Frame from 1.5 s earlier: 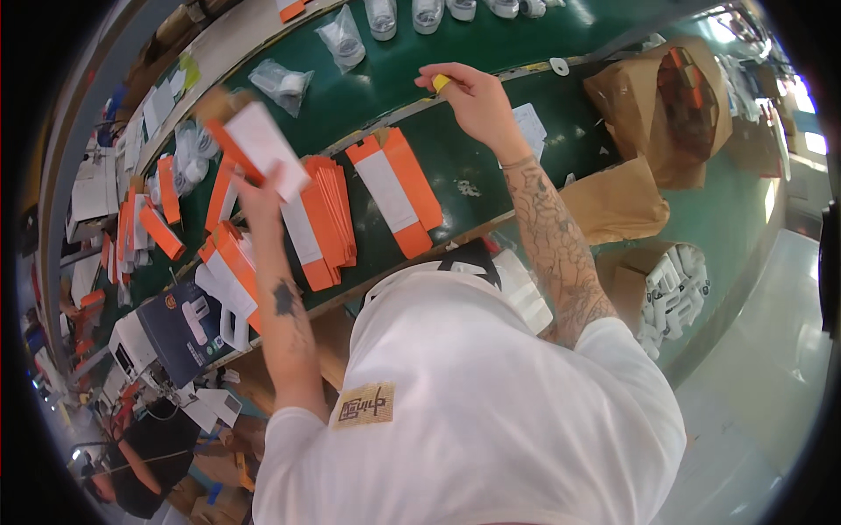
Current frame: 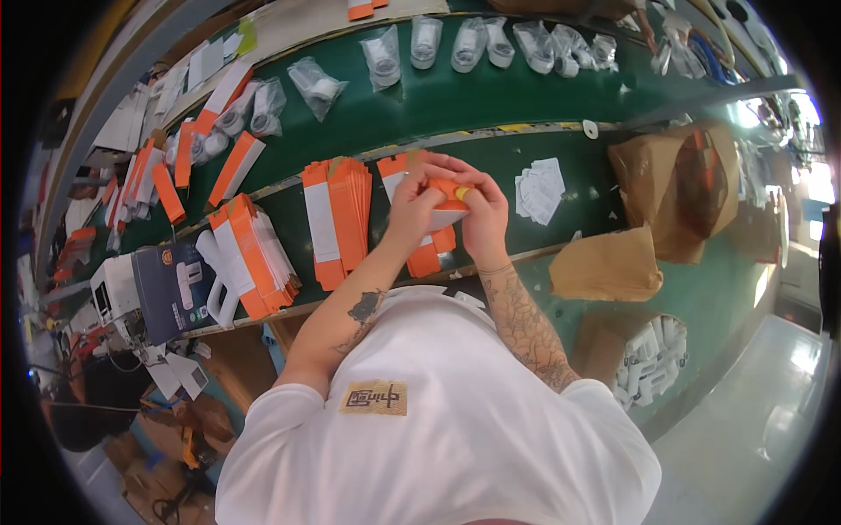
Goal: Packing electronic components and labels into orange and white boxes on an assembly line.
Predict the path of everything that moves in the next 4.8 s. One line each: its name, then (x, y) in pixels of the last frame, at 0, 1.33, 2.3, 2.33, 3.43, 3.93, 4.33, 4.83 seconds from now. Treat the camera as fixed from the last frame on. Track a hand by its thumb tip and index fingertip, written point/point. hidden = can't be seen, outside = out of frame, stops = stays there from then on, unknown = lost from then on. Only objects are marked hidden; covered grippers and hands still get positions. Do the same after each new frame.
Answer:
orange and white box: (444, 206) (426, 188) (249, 158) stops
orange and white box: hidden (427, 246) (429, 202) (428, 201) (444, 185) (462, 206) (459, 222) (414, 204)
left hand: (438, 196)/(451, 170) (417, 224)/(401, 177) (425, 181)/(409, 172) (430, 180)/(416, 173) (440, 178)/(434, 139) (440, 184)/(460, 190) (459, 195)/(481, 209) (414, 228)/(396, 187)
right hand: (462, 193)/(458, 178) (457, 179)/(449, 169) (447, 159)/(460, 150) (449, 159)/(460, 150) (463, 177)/(463, 150) (518, 164)/(505, 151) (490, 185)/(495, 173) (534, 180)/(535, 167)

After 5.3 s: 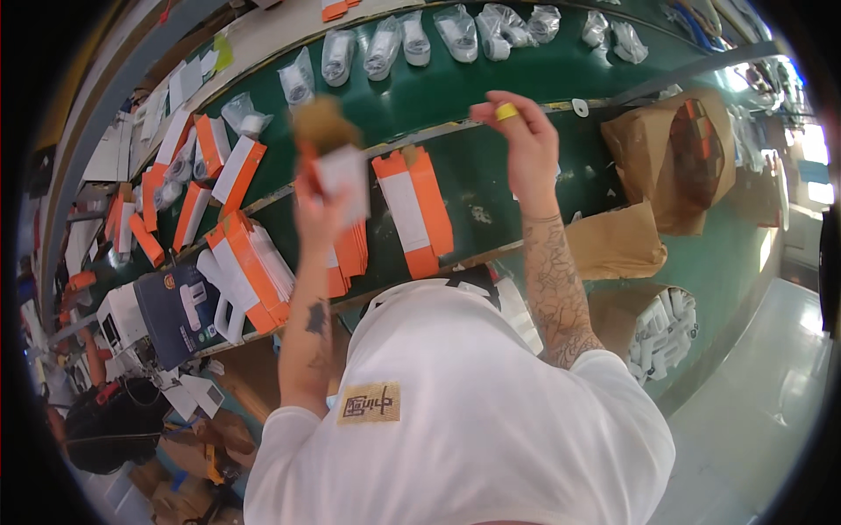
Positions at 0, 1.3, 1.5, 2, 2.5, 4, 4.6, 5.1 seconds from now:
orange and white box: (334, 168) (209, 180) stops
orange and white box: (413, 210) (423, 206) (428, 203) (440, 206) (424, 189) (223, 156) stops
orange and white box: hidden hidden hidden hidden (428, 250) (416, 206) (427, 198) (442, 183)
left hand: (350, 189)/(314, 161) (422, 171)/(429, 144) (418, 182)/(424, 165) (428, 178)/(443, 176) (424, 226)/(400, 187) (406, 187)/(377, 175) (407, 153)/(398, 143) (431, 166)/(434, 148)
right hand: (502, 106)/(489, 95) (459, 169)/(449, 147) (457, 174)/(441, 163) (460, 169)/(449, 155) (541, 189)/(540, 183) (420, 182)/(431, 159) (451, 163)/(441, 147) (459, 158)/(445, 146)

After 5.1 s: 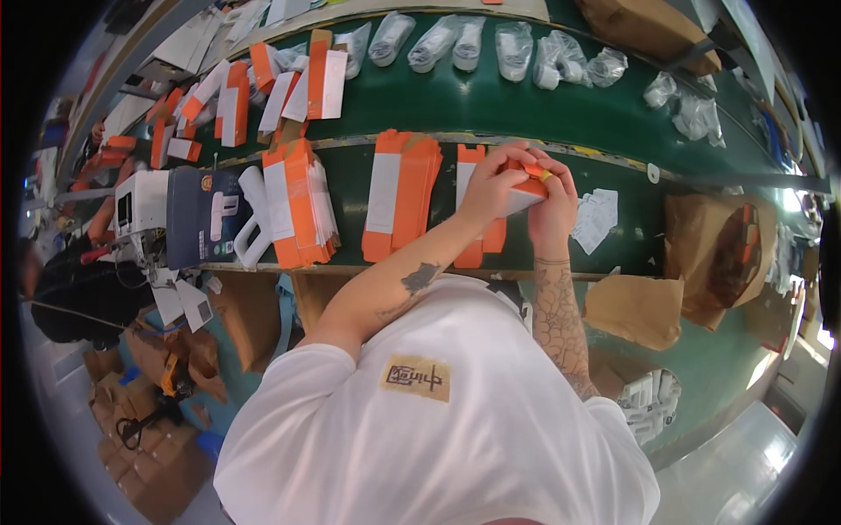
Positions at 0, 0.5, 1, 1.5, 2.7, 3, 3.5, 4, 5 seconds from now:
orange and white box: (522, 190) (507, 193) (484, 180) (479, 174) (484, 191) (472, 174) (302, 63) (274, 105) (265, 86)
white paper label: hidden hidden (603, 203) (564, 170) (525, 154) (484, 147) hidden hidden hidden
left hand: (520, 171)/(528, 156) (503, 165)/(520, 164) (481, 211)/(471, 173) (471, 212)/(456, 169) (471, 220)/(464, 179) (454, 208)/(446, 157) (339, 120)/(321, 123) (271, 111)/(269, 110) (270, 108)/(264, 112)
right hand: (545, 174)/(537, 159) (533, 177)/(529, 163) (606, 220)/(610, 213) (580, 169)/(584, 167) (537, 175)/(533, 163) (550, 168)/(528, 156) (508, 201)/(503, 197) (505, 224)/(502, 220) (509, 192)/(512, 186)

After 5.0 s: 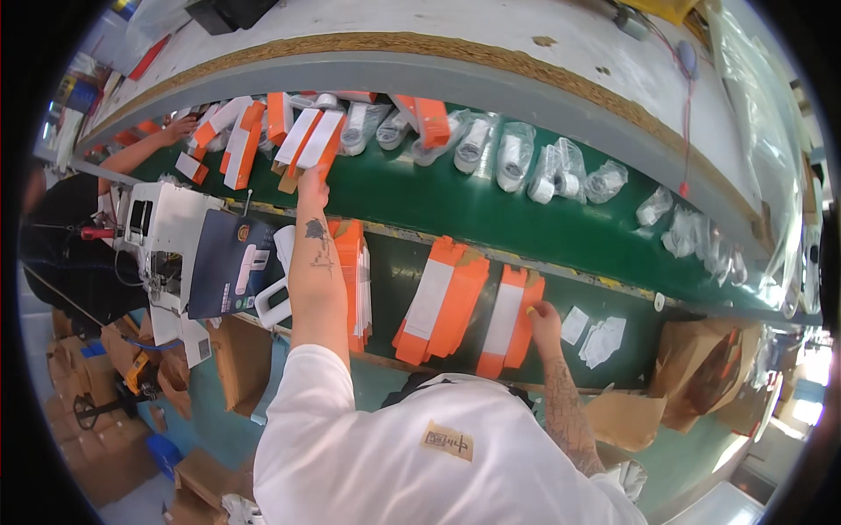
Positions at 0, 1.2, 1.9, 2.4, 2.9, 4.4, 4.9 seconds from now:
orange and white box: (321, 142) (362, 174) stops
orange and white box: (509, 319) (529, 339) (557, 354) (572, 339) (515, 312) (485, 131) (485, 131)
orange and white box: hidden hidden hidden hidden (530, 332) (543, 326) (574, 330)
left hand: (319, 165)/(309, 164) (540, 297)/(537, 289) (555, 321)/(569, 308) (562, 310)/(570, 294) (502, 345)/(503, 314) (551, 303)/(541, 287) (576, 299)/(576, 283)
right hand: (531, 311)/(534, 304) (554, 303)/(561, 294) (580, 332)/(575, 322) (580, 330)/(590, 309) (580, 329)/(589, 321) (571, 296)/(579, 292) (591, 309)/(598, 290)

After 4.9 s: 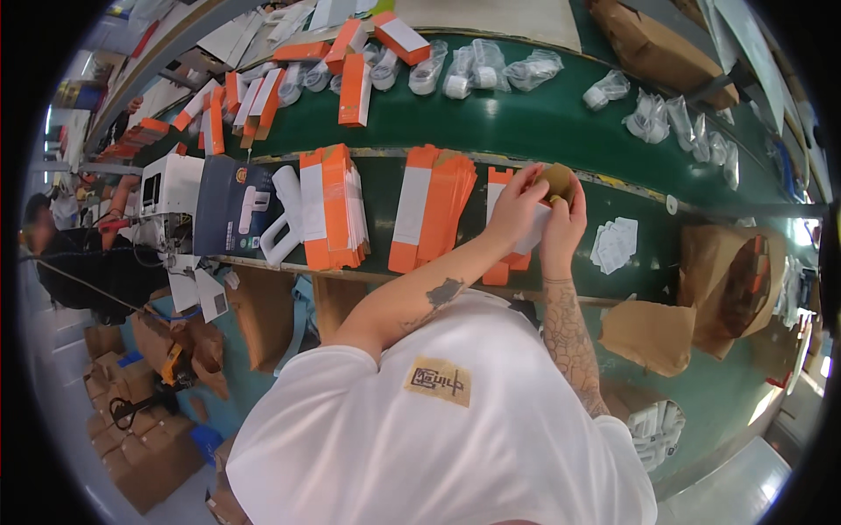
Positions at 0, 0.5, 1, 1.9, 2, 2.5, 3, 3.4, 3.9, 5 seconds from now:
orange and white box: (536, 210) (544, 210) (548, 233) (543, 223) (549, 189) (419, 85) stops
orange and white box: (499, 223) (499, 223) (499, 223) (499, 223) (499, 223) (501, 228) (535, 224) (552, 224) (552, 222) (530, 217)
left hand: (536, 177)/(538, 163) (526, 191)/(535, 170) (523, 207)/(535, 215) (502, 251)/(507, 204) (506, 226)/(505, 174) (501, 206)/(480, 188) (539, 191)/(534, 180) (549, 197)/(558, 179) (548, 206)/(557, 188) (512, 254)/(506, 218)
right hand: (560, 189)/(568, 170) (550, 203)/(543, 186) (556, 203)/(551, 190) (565, 216)/(559, 210) (589, 184)/(581, 172) (522, 202)/(536, 193) (565, 198)/(570, 192) (577, 203)/(582, 186) (563, 214)/(567, 195) (607, 225)/(611, 217)

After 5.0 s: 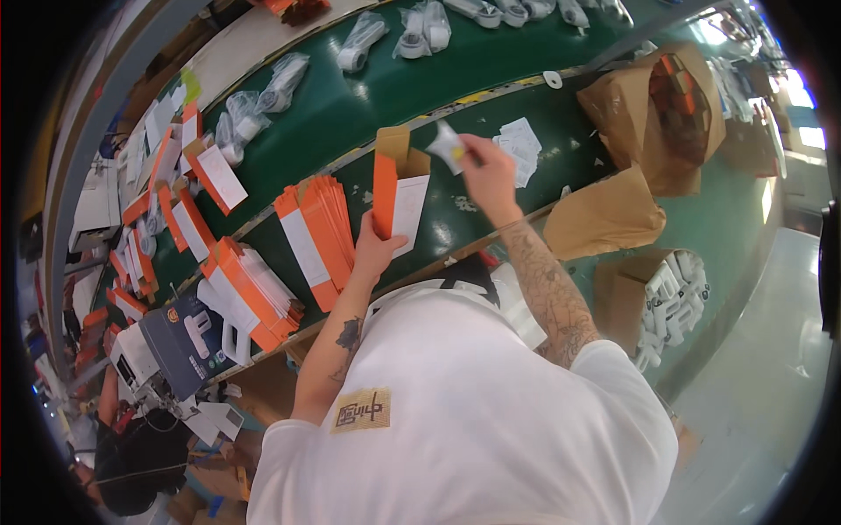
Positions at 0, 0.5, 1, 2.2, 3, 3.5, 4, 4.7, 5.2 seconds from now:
orange and white box: (399, 194) (385, 187) (420, 200) (213, 189) stops
stack of flat orange and white boxes: (317, 239) (317, 239) (317, 239) (363, 221) (382, 204) stops
orange and white box: hidden hidden hidden hidden (401, 198) (406, 177) (403, 169) (422, 161) (408, 177)
white paper label: (448, 146) (391, 139) hidden hidden hidden hidden hidden hidden hidden
left hand: (405, 239)/(381, 209) (396, 232)/(369, 203) (402, 239)/(385, 201) (353, 198)/(325, 211) (379, 163)/(374, 149) (391, 165)/(392, 143) (388, 168)/(379, 137) (386, 155)/(417, 153) (418, 213)/(403, 182)
right hand: (469, 152)/(468, 143) (416, 146)/(410, 138) (446, 186)/(440, 190) (372, 199)/(388, 173) (412, 145)/(399, 126) (421, 153)/(403, 140) (412, 162)/(404, 135) (425, 175)/(405, 163) (544, 169)/(545, 163)

